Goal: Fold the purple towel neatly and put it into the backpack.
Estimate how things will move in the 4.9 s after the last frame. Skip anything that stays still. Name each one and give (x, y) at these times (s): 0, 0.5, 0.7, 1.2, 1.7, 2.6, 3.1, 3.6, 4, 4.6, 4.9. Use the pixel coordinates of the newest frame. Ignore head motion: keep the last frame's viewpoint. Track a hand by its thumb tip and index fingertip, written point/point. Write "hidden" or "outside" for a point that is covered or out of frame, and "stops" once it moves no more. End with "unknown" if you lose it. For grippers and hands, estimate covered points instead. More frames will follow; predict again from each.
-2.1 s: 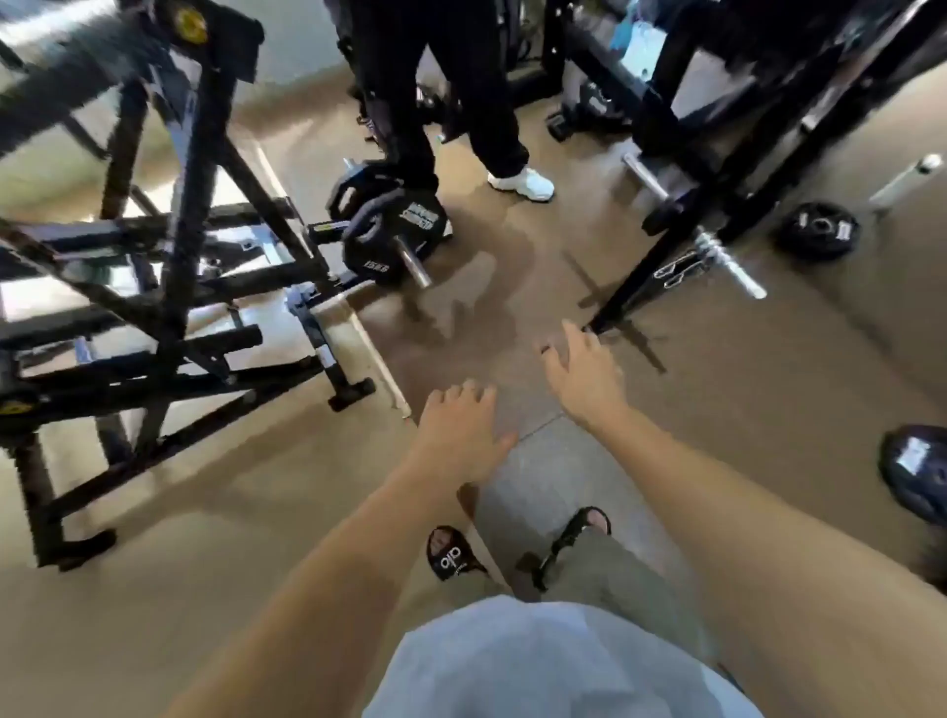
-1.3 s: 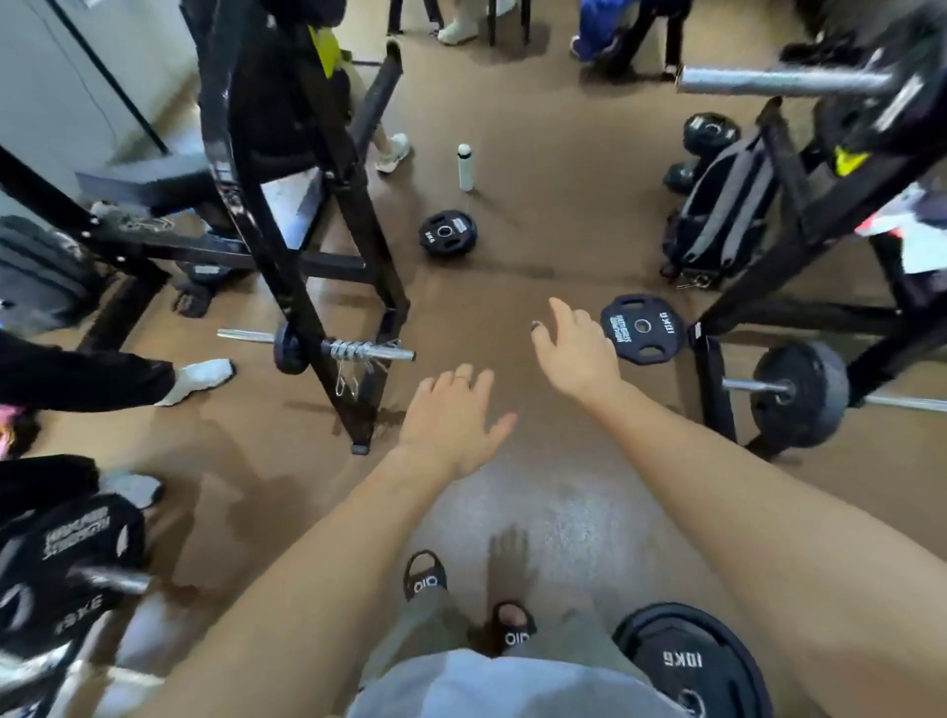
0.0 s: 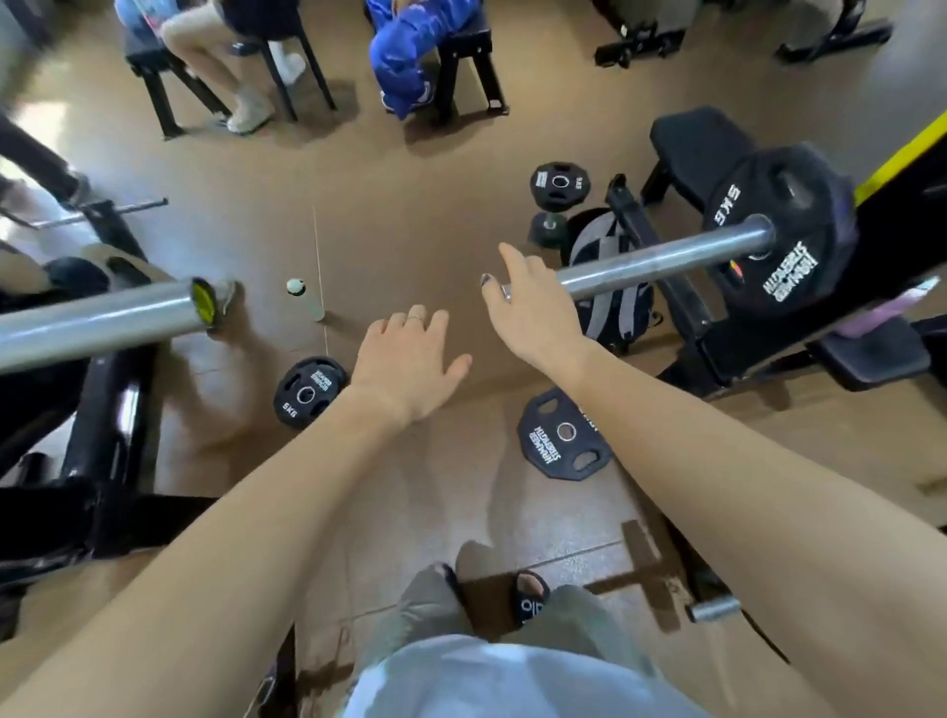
purple towel: hidden hidden (814, 241) (814, 241) (814, 241) (814, 241) (814, 241) (814, 241) (818, 240) (751, 136) (724, 135)
left hand: (465, 353)/(437, 319) (459, 214)/(444, 198) (467, 187)/(455, 174) (536, 139)/(528, 128) (543, 85)/(548, 82) (685, 17)/(692, 18) (740, 30)/(759, 37) (764, 113)/(786, 117) (753, 183)/(780, 183) (747, 133)/(756, 131) (729, 119)/(734, 124)
right hand: (489, 276)/(504, 246) (492, 161)/(513, 146) (508, 138)/(530, 129) (565, 114)/(588, 113) (597, 79)/(619, 88) (726, 35)/(742, 52) (764, 57)/(772, 76) (791, 146)/(798, 167) (801, 225)/(807, 236) (758, 118)/(764, 122) (727, 124)/(725, 131)

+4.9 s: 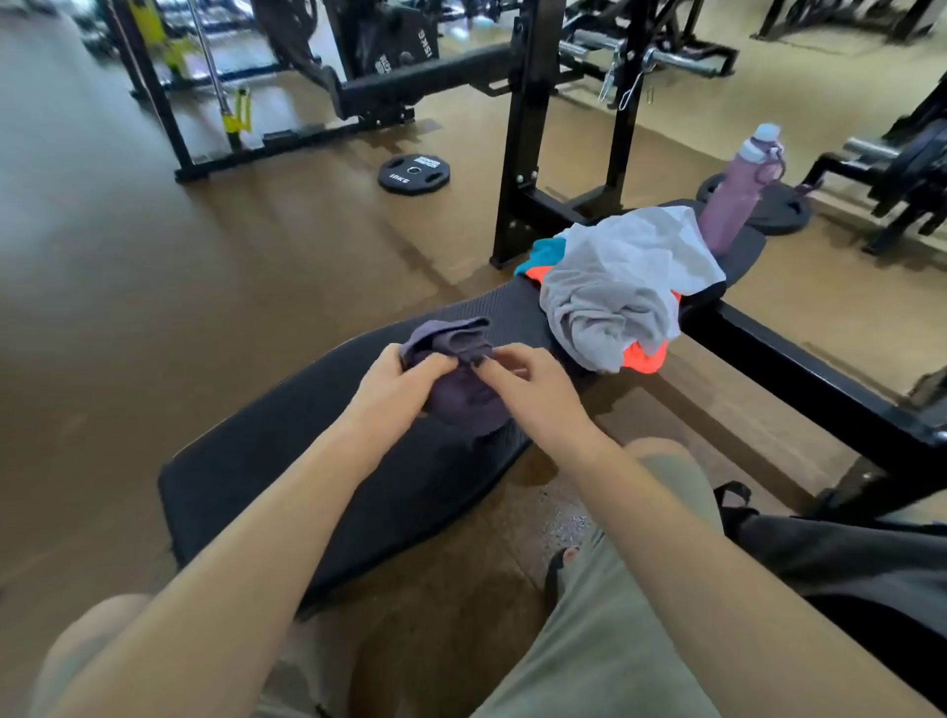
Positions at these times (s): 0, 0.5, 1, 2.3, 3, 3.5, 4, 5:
purple towel: (459, 375) (479, 433) (436, 453) (390, 379) (349, 448) (377, 459) (379, 424) (311, 469)
left hand: (447, 356)/(442, 350) (437, 392)/(426, 401) (367, 376)/(351, 378) (277, 301)/(267, 326) (306, 343)/(298, 344) (327, 389)/(327, 394) (328, 415)/(313, 452) (274, 391)/(263, 410)
right hand: (472, 357)/(473, 368) (507, 396)/(531, 411) (434, 348)/(442, 358) (509, 335)/(517, 350) (368, 389)/(368, 398) (364, 324)/(354, 329) (414, 264)/(410, 269) (322, 392)/(310, 401)

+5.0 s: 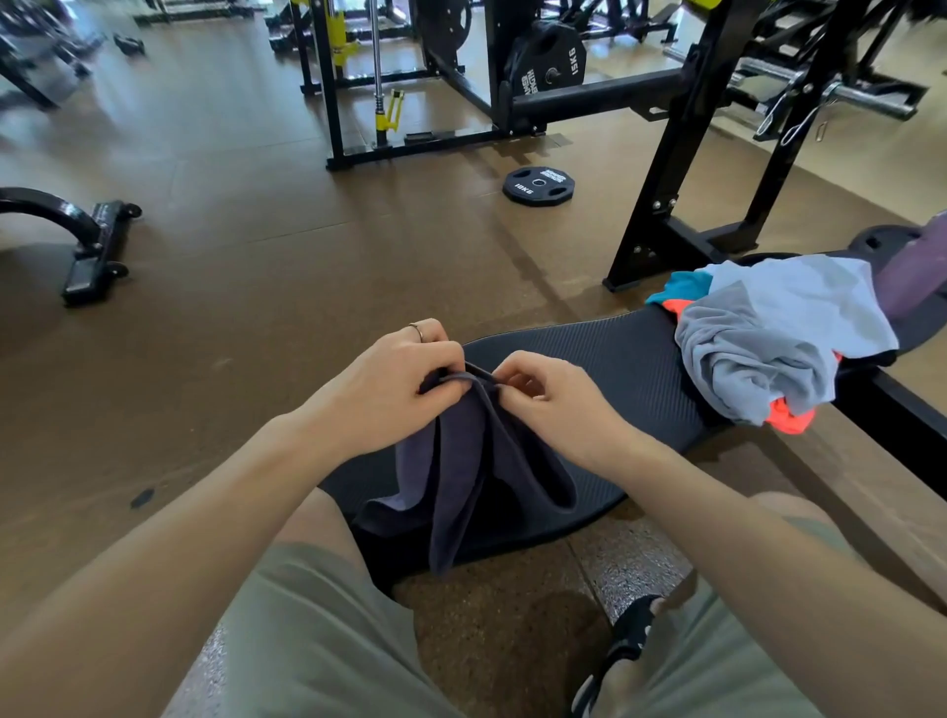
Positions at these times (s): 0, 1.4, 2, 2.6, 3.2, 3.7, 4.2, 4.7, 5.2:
purple towel: (471, 456) (482, 466) (498, 459) (522, 451) (526, 458) (555, 440) (523, 410) (504, 394) (499, 407)
left hand: (462, 380)/(452, 395) (490, 389)/(467, 360) (495, 375)/(491, 363) (502, 373)/(510, 367) (513, 382)/(525, 372) (513, 450)/(505, 454) (400, 385)/(407, 381) (359, 335)/(362, 328) (362, 356)/(366, 354)
right hand: (497, 388)/(488, 395) (506, 396)/(492, 377) (511, 354)/(510, 357) (561, 356)/(538, 354) (566, 369)/(541, 369) (579, 328)/(559, 334) (669, 309)/(651, 312) (673, 307)/(647, 303) (656, 320)/(633, 320)

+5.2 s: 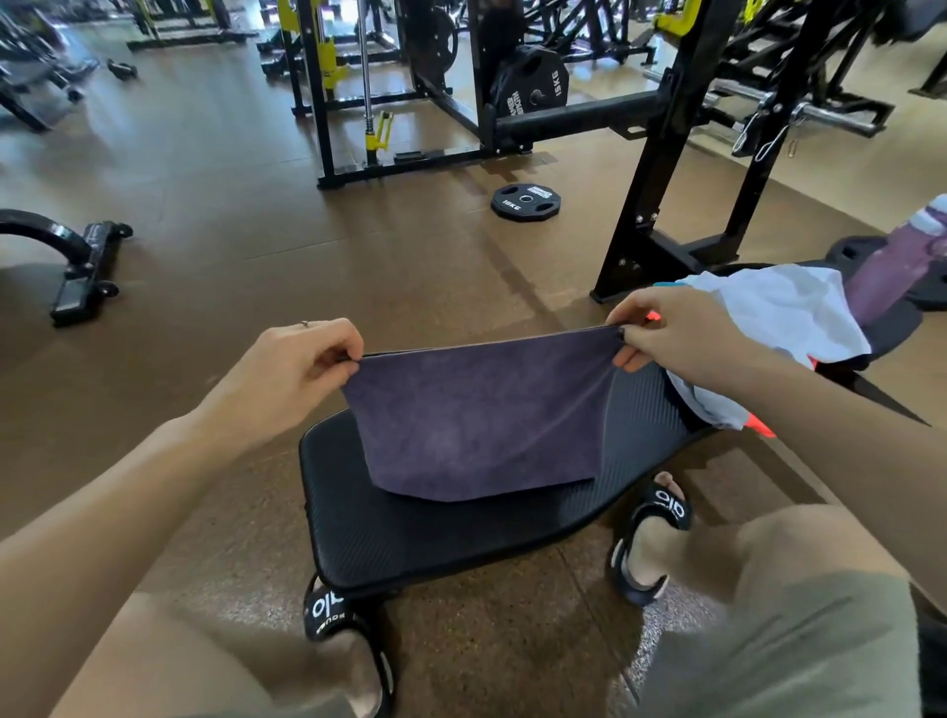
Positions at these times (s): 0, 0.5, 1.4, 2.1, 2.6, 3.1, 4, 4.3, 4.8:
purple towel: (485, 416) (483, 410) (480, 440) stops
left hand: (350, 367)/(354, 365) (359, 355)/(355, 349) (381, 539)/(389, 528) (445, 568)/(446, 543) (448, 549)/(446, 541) (452, 535)/(449, 534) (491, 537)/(499, 519) (497, 545)/(506, 525) (584, 524)/(584, 488)
right hand: (632, 328)/(611, 329) (625, 328)/(613, 325) (599, 491)/(598, 491) (530, 521)/(517, 477) (557, 530)/(552, 522) (571, 532)/(561, 528) (564, 536)/(555, 532) (562, 548)/(561, 540) (567, 391)/(577, 376)

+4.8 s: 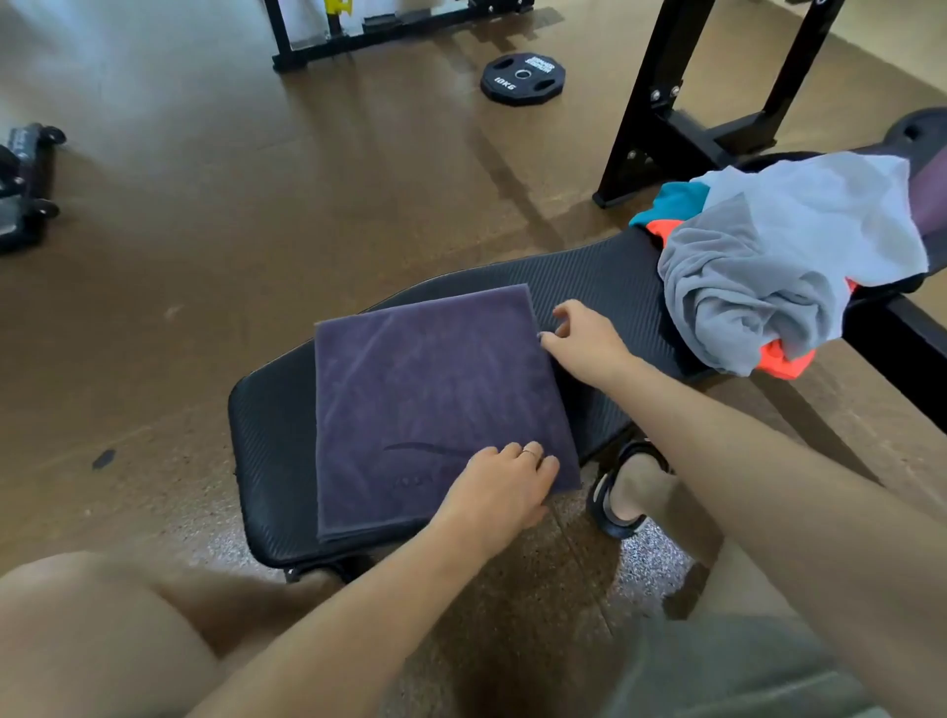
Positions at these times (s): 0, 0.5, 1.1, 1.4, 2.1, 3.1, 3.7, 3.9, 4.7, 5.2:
purple towel: (436, 407) (441, 401) (492, 412) (450, 422) (431, 413) (439, 407) (439, 407) (439, 407) (447, 414) (448, 424)
left hand: (548, 492)/(551, 450) (561, 499)/(563, 474) (566, 524)/(553, 520) (438, 496)/(429, 515) (359, 485)/(348, 503) (358, 463)/(341, 469) (373, 438)/(359, 440) (367, 437)/(363, 437) (398, 539)/(398, 475) (387, 505)/(393, 501)
right hand: (539, 333)/(554, 311) (532, 297)/(534, 296) (617, 301)/(615, 292) (513, 286)/(510, 280) (437, 297)/(438, 302) (406, 369)/(403, 339) (419, 483)/(428, 423) (394, 526)/(401, 441) (465, 517)/(447, 487) (502, 523)/(486, 505)

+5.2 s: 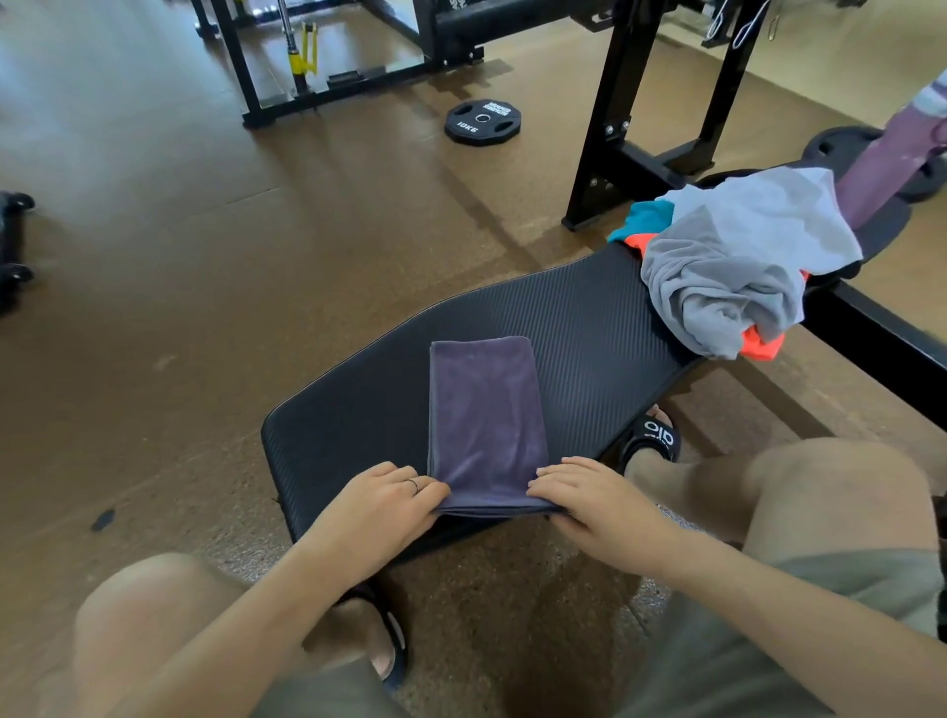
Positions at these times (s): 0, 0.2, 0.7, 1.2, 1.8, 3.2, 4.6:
purple towel: (485, 426) (485, 421) (486, 418) (486, 421) (484, 419) (483, 422) (503, 446)
left hand: (441, 506)/(441, 504) (442, 469)/(433, 489) (442, 444)/(435, 473) (446, 456)/(443, 481) (466, 475)/(479, 450) (444, 446)/(436, 440) (465, 442)/(471, 414)
right hand: (546, 511)/(528, 497) (543, 457)/(546, 475) (537, 428)/(541, 447) (542, 443)/(548, 458) (533, 450)/(537, 445) (525, 421)/(531, 402) (529, 413)/(531, 409)

